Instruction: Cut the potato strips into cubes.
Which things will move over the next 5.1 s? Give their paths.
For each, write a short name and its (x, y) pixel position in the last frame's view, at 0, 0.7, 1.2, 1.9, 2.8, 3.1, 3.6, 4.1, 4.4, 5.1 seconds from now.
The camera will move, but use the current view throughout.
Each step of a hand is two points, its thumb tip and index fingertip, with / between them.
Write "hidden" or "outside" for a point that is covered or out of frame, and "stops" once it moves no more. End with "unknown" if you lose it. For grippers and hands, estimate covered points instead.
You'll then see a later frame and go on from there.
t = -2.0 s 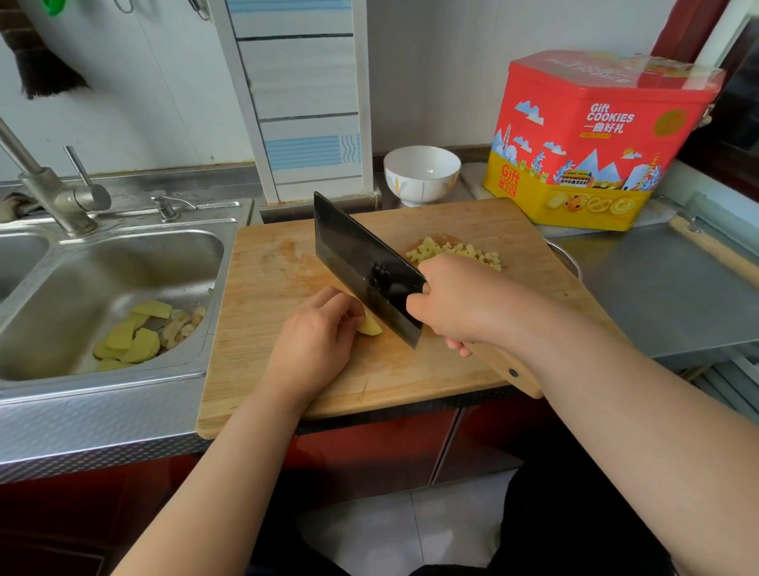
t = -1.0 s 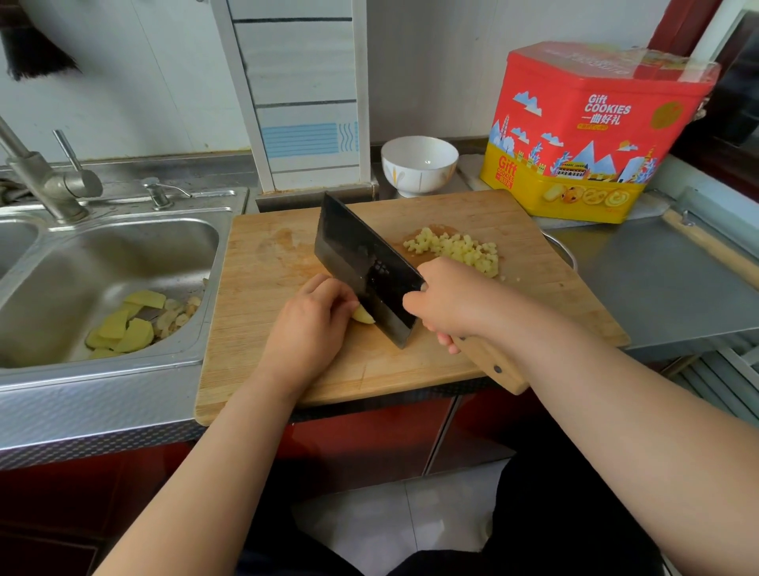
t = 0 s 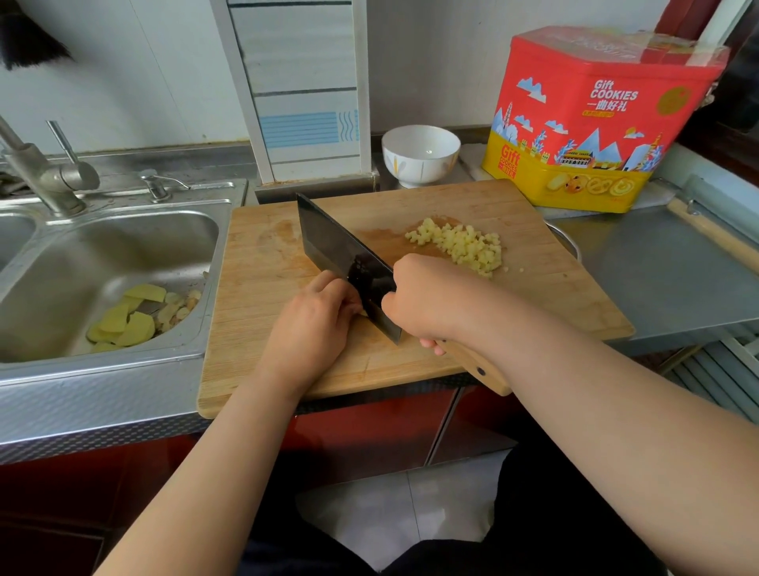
cleaver with wooden handle: (363, 274) (377, 287) (360, 303) (353, 296) (406, 249) (390, 243) (415, 246) (416, 255) stops
bunch of potato strips: (366, 306) (366, 306) (368, 298) (330, 296) (346, 298) (358, 304) (348, 300) (347, 298) (352, 297) (359, 300)
left hand: (352, 303)/(353, 305) (386, 239)/(384, 259) (365, 275)/(359, 289) (367, 290)/(352, 295) (321, 255)/(321, 252) (371, 289)/(363, 278) (342, 295)/(325, 269) (325, 284)/(325, 262) (343, 273)/(357, 263) (373, 322)/(385, 288)
right hand: (398, 297)/(403, 298) (400, 299)/(414, 315) (367, 342)/(381, 334) (363, 339)/(372, 308) (436, 283)/(438, 299) (423, 278)/(422, 297) (435, 275)/(437, 289) (434, 284)/(435, 291) (440, 280)/(439, 284) (435, 284)/(435, 279)

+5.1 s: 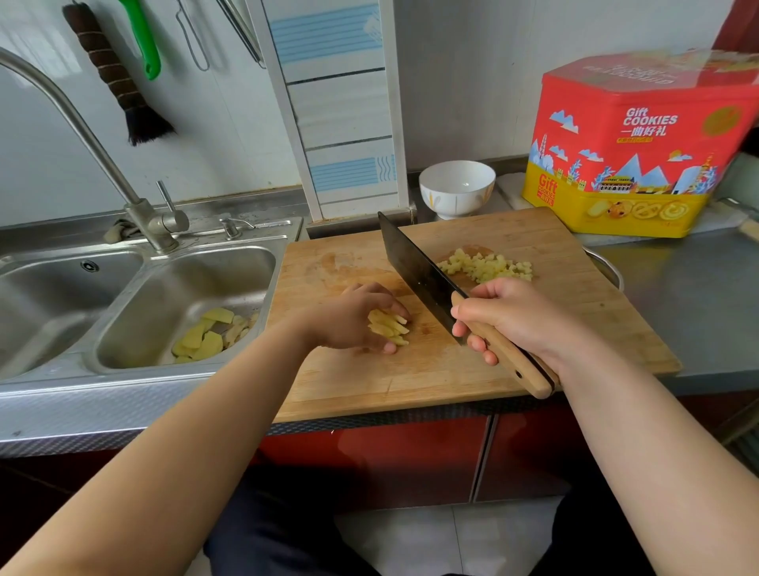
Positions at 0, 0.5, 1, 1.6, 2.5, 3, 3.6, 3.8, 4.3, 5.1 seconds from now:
cleaver with wooden handle: (432, 285) (432, 286) (431, 287) (427, 288) (426, 285) (423, 288) (404, 290) (415, 288) (421, 287) (420, 274)
left hand: (398, 347)/(411, 315) (409, 323)/(390, 287) (352, 331)/(356, 315) (369, 300)/(373, 302) (365, 292)/(362, 287) (398, 317)/(387, 299) (395, 318)/(385, 299) (397, 321)/(387, 302) (398, 324)/(390, 309) (401, 326)/(395, 316)
right hand: (450, 312)/(452, 308) (449, 308)/(446, 300) (449, 311)/(442, 310) (446, 314)/(440, 310) (446, 314)/(440, 309) (442, 313)/(438, 314) (421, 300)/(430, 316) (438, 300)/(435, 303) (446, 310)/(439, 273) (454, 300)/(450, 291)

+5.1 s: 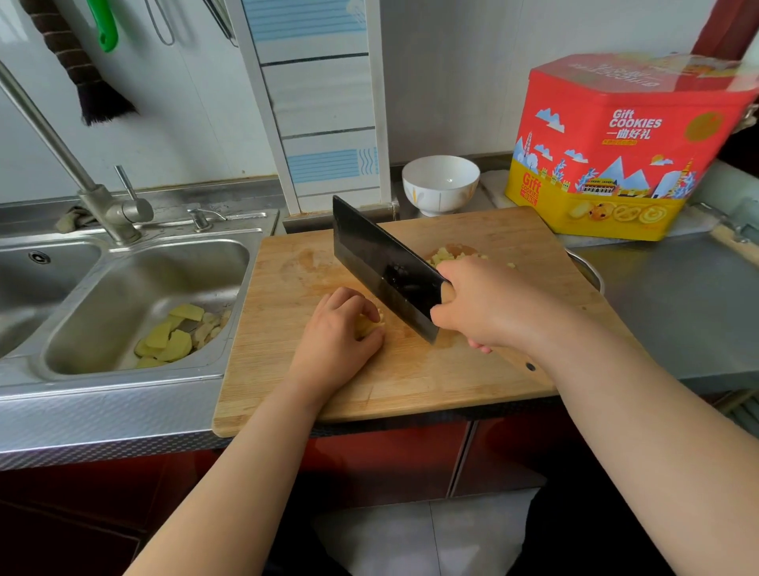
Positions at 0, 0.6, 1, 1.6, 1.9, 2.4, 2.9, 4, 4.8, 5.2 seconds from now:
cleaver with wooden handle: (403, 277) (382, 296) (396, 281) (377, 297) (393, 288) (377, 296) (388, 294) (363, 301) (359, 299) (351, 306)
left hand: (383, 329)/(377, 319) (379, 329)/(373, 320) (378, 329)/(367, 320) (372, 330)/(368, 324) (372, 332)/(370, 318) (367, 328)/(365, 325) (367, 330)/(364, 323) (358, 330)/(356, 328) (353, 332)/(351, 332) (351, 334)/(348, 334)
right hand: (439, 305)/(434, 294) (424, 315)/(406, 292) (436, 309)/(431, 303) (417, 318)/(403, 300) (426, 319)/(414, 297) (420, 317)/(414, 310) (422, 324)/(415, 299) (404, 324)/(400, 316) (402, 320)/(404, 312) (397, 331)/(391, 324)

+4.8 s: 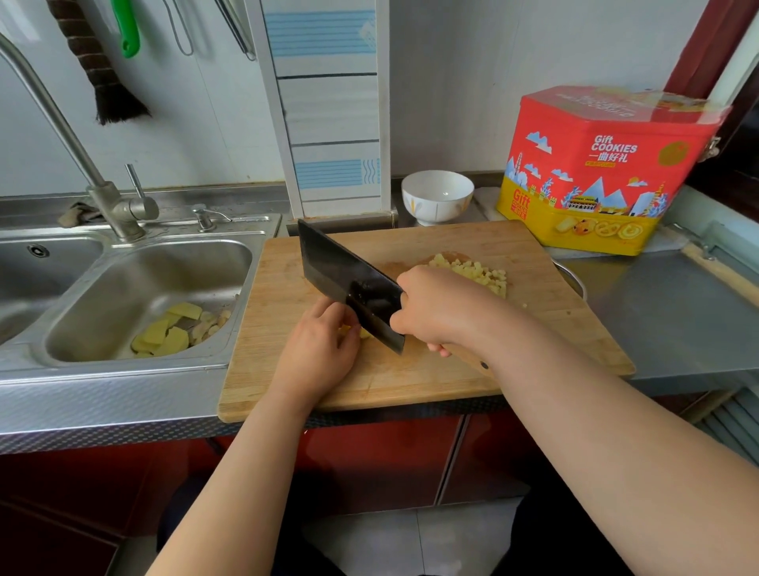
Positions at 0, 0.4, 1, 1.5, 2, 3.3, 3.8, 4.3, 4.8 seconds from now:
cleaver with wooden handle: (365, 292) (356, 300) (355, 290) (345, 299) (356, 287) (374, 278) (407, 255) (390, 270) (345, 314)
left hand: (356, 327)/(353, 326) (354, 329)/(350, 328) (346, 327)/(345, 328) (341, 330)/(345, 332) (330, 329)/(335, 327) (360, 337)/(357, 319) (364, 317)/(371, 288) (332, 314)/(339, 303) (276, 328)/(284, 297)
right hand: (404, 313)/(406, 305) (399, 324)/(392, 318) (397, 312)/(398, 313) (388, 320)/(384, 318) (395, 309)/(397, 309) (396, 316)/(401, 314) (423, 298)/(428, 294) (411, 309)/(418, 309) (365, 336)/(368, 339)

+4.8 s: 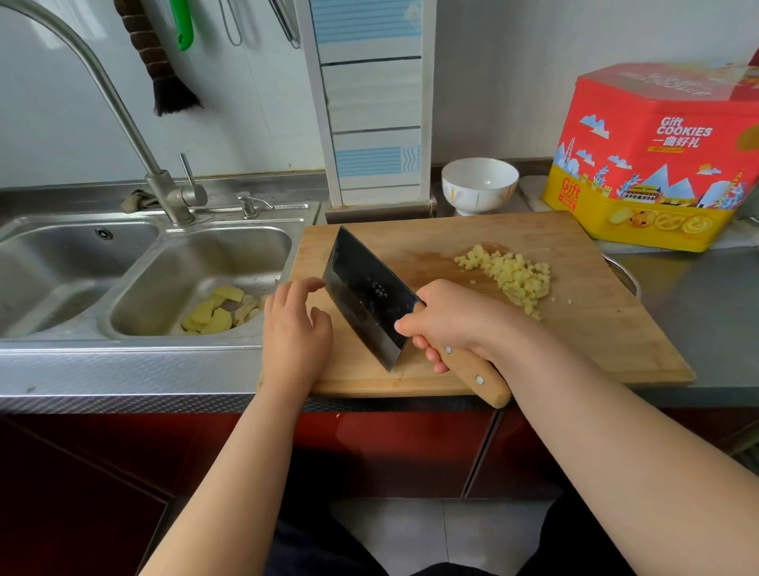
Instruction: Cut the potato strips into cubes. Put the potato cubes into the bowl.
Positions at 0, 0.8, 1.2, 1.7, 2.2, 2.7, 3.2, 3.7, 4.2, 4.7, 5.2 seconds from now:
cleaver with wooden handle: (379, 303) (532, 269) (531, 272) (531, 272) (531, 265) (499, 263) (439, 284) (458, 290) (528, 241) (534, 270) (539, 300)
white ceramic bowl: (479, 185) (479, 185) (479, 185) (480, 180) (456, 169) (359, 242) (351, 242) stops
left hand: (313, 313)/(321, 283) (433, 219)/(433, 209) (474, 173)/(449, 181) (475, 189)/(453, 189) (425, 196)/(418, 190) (324, 252)/(321, 253) (359, 309)/(363, 297) (351, 296)/(356, 294) (397, 256)/(400, 261) (488, 264)/(488, 234) (582, 310)/(599, 278)
right hand: (399, 326)/(402, 328) (550, 294)/(568, 311) (551, 294)/(556, 309) (553, 294)/(555, 295) (546, 291)/(555, 301) (504, 287)/(512, 296) (438, 311)/(436, 310) (465, 311)/(467, 312) (544, 242)/(547, 279) (556, 305)/(581, 278) (562, 350)/(601, 319)

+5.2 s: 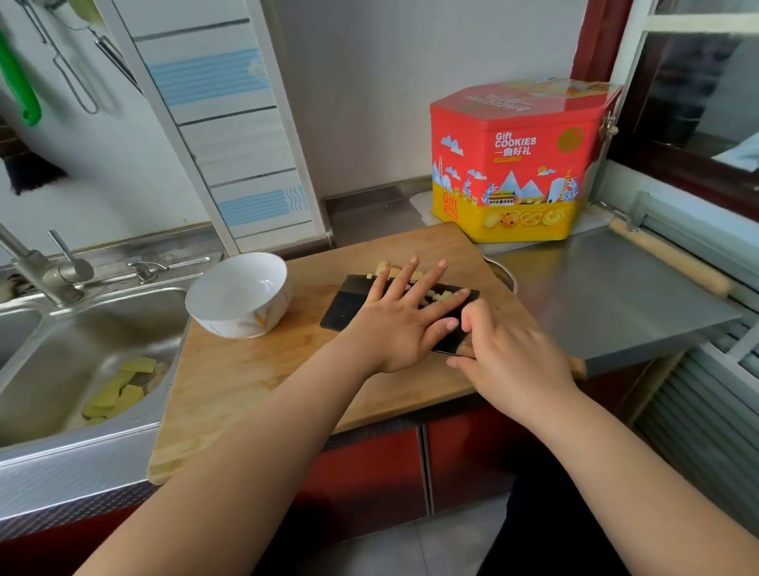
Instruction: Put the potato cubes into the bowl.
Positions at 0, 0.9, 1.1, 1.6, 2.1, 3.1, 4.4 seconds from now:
cleaver with wooden handle: (415, 316) (473, 303) (474, 274) (489, 263) (453, 290) (372, 270) (299, 259)
pile of potato cubes: (415, 286) (415, 286) (415, 286) (415, 286) (414, 295) (334, 256) (251, 305)
left hand: (453, 318)/(466, 285) (369, 250)/(372, 251) (362, 253)/(369, 246) (390, 249)/(378, 254) (398, 240)/(404, 248) (366, 249)/(360, 228) (235, 264)/(235, 276)
right hand: (445, 359)/(469, 323) (505, 335)/(525, 298) (505, 299)/(511, 276) (528, 274)/(514, 273) (491, 300)/(480, 300) (402, 273)/(399, 291) (336, 258)/(330, 271)

